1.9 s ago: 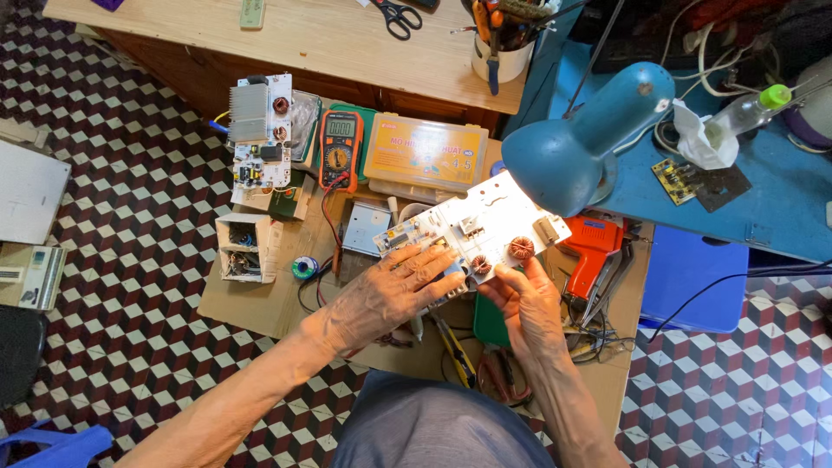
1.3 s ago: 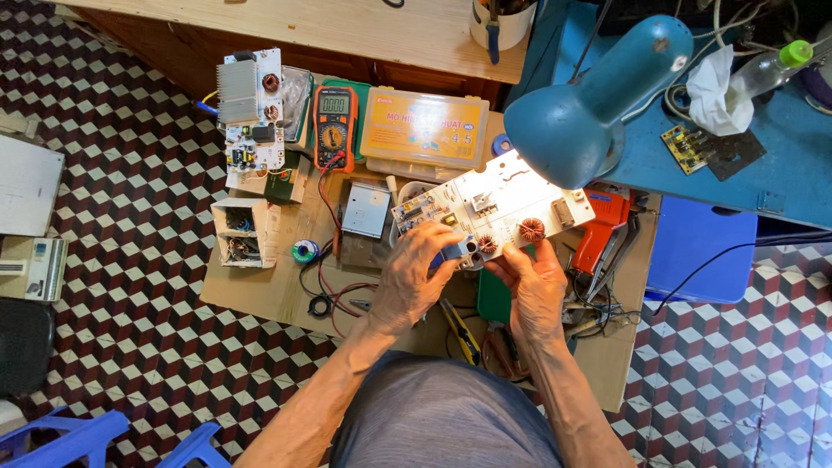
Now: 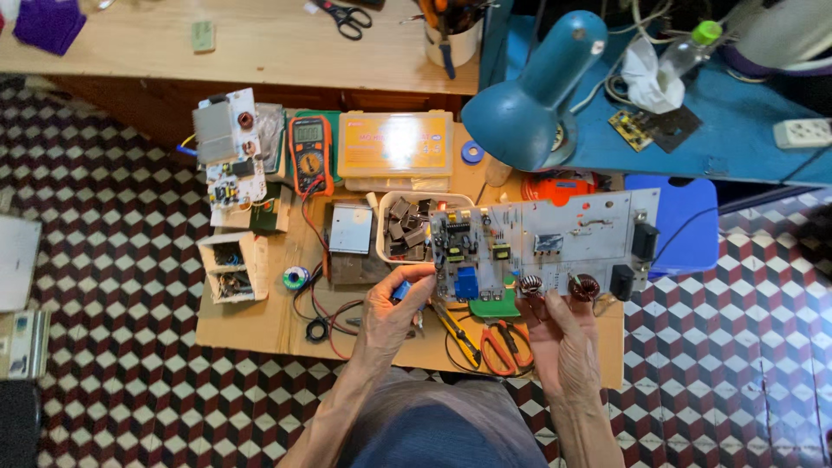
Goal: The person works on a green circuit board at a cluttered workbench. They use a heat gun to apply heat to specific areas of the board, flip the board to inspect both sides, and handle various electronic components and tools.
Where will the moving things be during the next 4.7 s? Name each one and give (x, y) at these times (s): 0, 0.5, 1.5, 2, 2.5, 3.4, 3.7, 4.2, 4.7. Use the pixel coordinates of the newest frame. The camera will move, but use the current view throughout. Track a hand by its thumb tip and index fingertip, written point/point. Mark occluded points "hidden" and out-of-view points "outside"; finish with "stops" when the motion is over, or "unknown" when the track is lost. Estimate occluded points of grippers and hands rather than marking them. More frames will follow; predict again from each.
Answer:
green and white circuit board: (543, 247) (656, 161) (526, 308) (505, 288) (464, 280) (450, 252) (449, 246) (466, 256) (466, 256)
small blue box-shaped component: (402, 291) (399, 225) (413, 242) (407, 248) stops
left hand: (430, 284)/(436, 277) (441, 215)/(454, 196) (419, 249)/(423, 227) (432, 307)/(452, 278) (407, 255)/(416, 254) (407, 295)/(412, 285) (409, 287)/(416, 278) (377, 296)/(383, 287) (423, 165)/(425, 165)
right hand: (552, 296)/(566, 281) (636, 267)/(669, 242) (542, 351)/(558, 331) (540, 309)/(533, 299) (576, 329)/(582, 325) (457, 308)/(479, 292) (528, 383)/(521, 377) (520, 369)/(538, 350) (461, 254)/(478, 210)

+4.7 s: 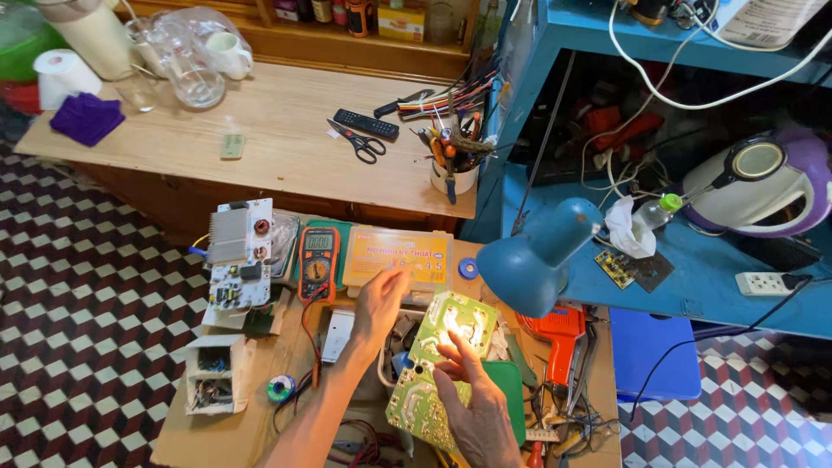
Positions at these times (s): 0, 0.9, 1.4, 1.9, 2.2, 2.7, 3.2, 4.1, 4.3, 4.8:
white cup full of tools: (454, 174) (454, 174) (454, 174) (430, 180) (432, 176) (432, 176) (422, 185) (421, 184) (423, 189) (421, 173)
left hand: (404, 279)/(406, 276) (417, 202)/(412, 194) (411, 245)/(404, 235) (439, 205)/(415, 189) (448, 197)/(417, 189) (435, 193)/(425, 182) (407, 188)/(408, 174) (437, 205)/(388, 178) (417, 209)/(400, 171) (428, 191)/(392, 156)
right hand: (439, 378)/(455, 332) (418, 364)/(430, 332) (401, 360)/(413, 331) (400, 368)/(411, 339) (399, 369)/(410, 339) (399, 322)/(413, 299) (403, 274)/(418, 263) (412, 276)/(426, 268) (409, 275)/(424, 266) (388, 279)/(402, 271)

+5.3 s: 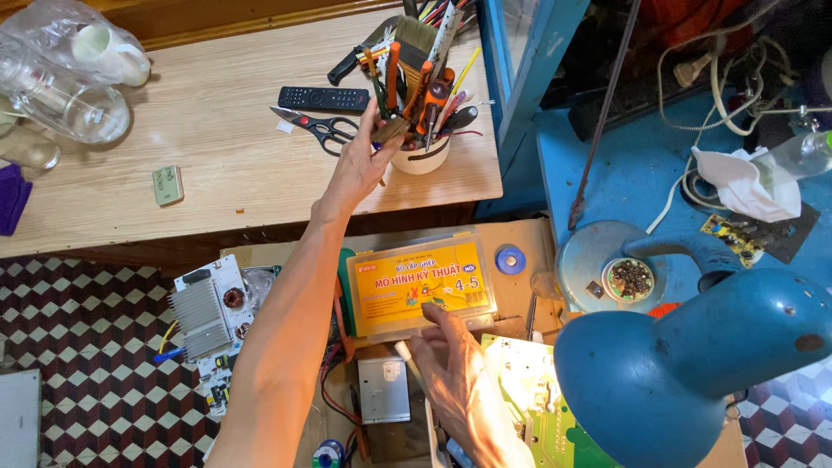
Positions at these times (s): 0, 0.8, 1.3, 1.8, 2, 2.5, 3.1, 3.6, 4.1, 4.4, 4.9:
green plastic lid: (588, 436) (588, 436) (590, 466) outside outside outside outside (587, 448) stops
white ruler-like strip: hidden (605, 421) (582, 425) (559, 428) (560, 422) (581, 429) (516, 419) hidden hidden hidden (627, 457)
left hand: (397, 144)/(373, 96) outside outside outside/(490, 432) (515, 465)/(492, 429) (546, 457)/(538, 441) (512, 436)/(521, 425) (591, 404)/(586, 397) (579, 382)/(566, 377) (582, 385)/(571, 379) outside
right hand: (417, 346)/(425, 311) outside/(641, 461) (577, 425)/(571, 412) outside outside outside outside/(613, 465) outside/(628, 447) outside/(633, 449) outside/(633, 444) (632, 451)/(627, 439)

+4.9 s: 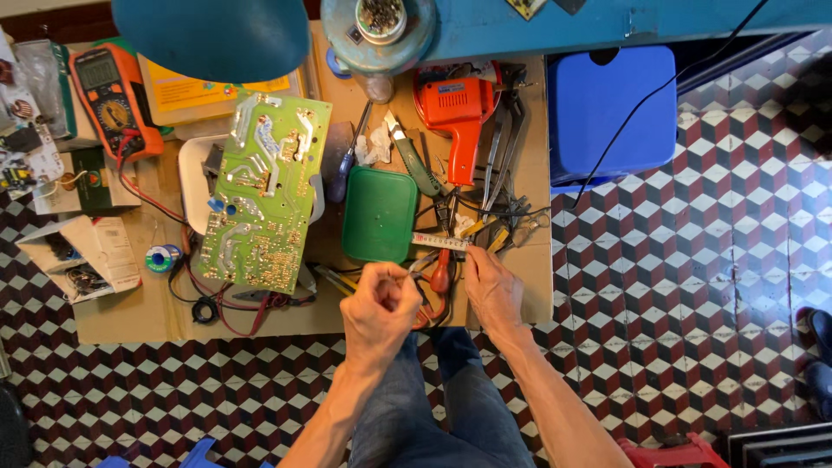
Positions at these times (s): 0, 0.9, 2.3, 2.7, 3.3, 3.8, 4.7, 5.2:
green and white circuit board: (265, 190) (265, 190) (265, 190) (265, 190) (342, 191) (329, 205) (416, 244) (411, 243)
white looped wire: (422, 264) (332, 260) (182, 195) (291, 248) (409, 142) (417, 156) hidden hidden
left hand: (413, 281)/(402, 276) (387, 372)/(368, 370) (215, 223)/(241, 211) (270, 264)/(274, 248) (312, 183)/(312, 173) (295, 201)/(298, 187) (403, 327)/(345, 251) (398, 331)/(347, 261)
right hand: (469, 258)/(469, 250) (379, 296)/(371, 275) (347, 226)/(354, 219) (281, 259)/(278, 221) (400, 197)/(390, 194) (407, 217)/(391, 211) (458, 228)/(427, 189) (453, 224)/(413, 187)

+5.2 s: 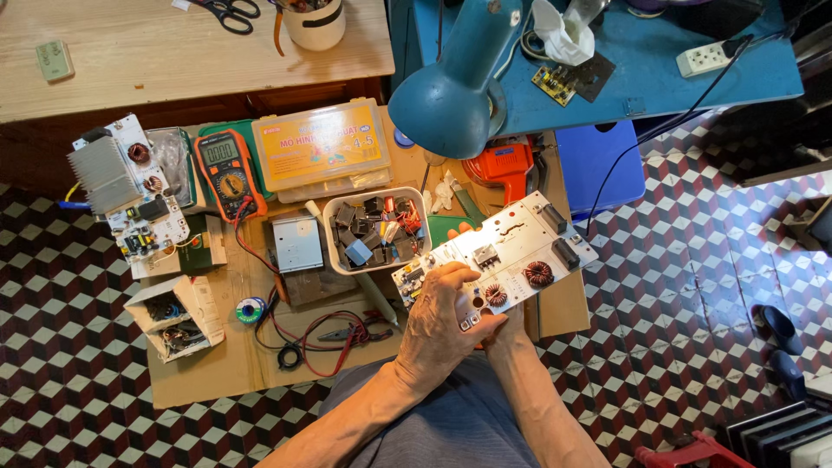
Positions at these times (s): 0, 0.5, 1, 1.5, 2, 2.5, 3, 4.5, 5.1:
green and white circuit board: (494, 263) (492, 264) (489, 263) (495, 256) (485, 249) (521, 243) (487, 251) (399, 226) (377, 242)
white looped wire: hidden hidden hidden hidden (531, 258) (532, 313) (523, 296) (444, 180) (383, 286)
left hand: (501, 322)/(470, 273) (491, 324)/(454, 275) (404, 288)/(393, 261) (458, 329)/(460, 299) (432, 279)/(434, 260) (437, 252)/(443, 233) (413, 253)/(418, 237) (378, 277)/(371, 268) (370, 289)/(368, 271)
right hand: (513, 249)/(470, 230) (516, 247)/(476, 225) (514, 239)/(474, 223) (511, 240)/(480, 225) (521, 272)/(508, 264) (554, 294)/(535, 282) (524, 287)/(512, 281) (441, 218)/(431, 217) (411, 296)/(399, 289)

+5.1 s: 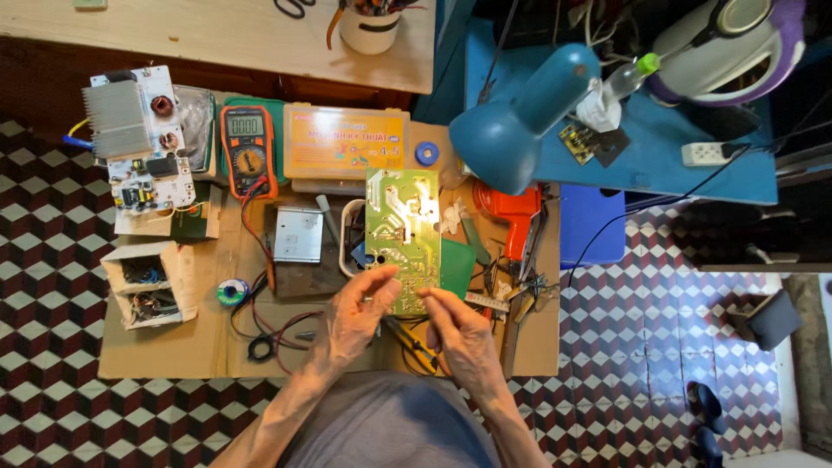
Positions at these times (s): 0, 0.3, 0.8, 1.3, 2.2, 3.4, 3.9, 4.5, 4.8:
red soldering gun: (511, 205) (511, 205) (511, 205) (518, 213) (630, 233) (589, 197) (591, 197) (589, 266) (517, 307)
white looped wire: (406, 289) (368, 245) (326, 268) (305, 297) (296, 276) (338, 281) (325, 282) (296, 266) (293, 248)
left hand: (394, 289)/(393, 270) (404, 268)/(419, 264) (357, 269)/(355, 258) (338, 288)/(337, 277) (323, 273)/(328, 263) (366, 282)/(374, 273) (358, 285)/(365, 274) (324, 262)/(330, 251) (315, 250)/(327, 242)
right hand: (432, 305)/(419, 295) (454, 297)/(445, 288) (612, 208)/(617, 198) (492, 247)/(519, 236) (549, 234)/(550, 234) (522, 198)/(523, 200) (523, 197)/(525, 201) (530, 270)/(535, 260) (489, 315)/(489, 304)

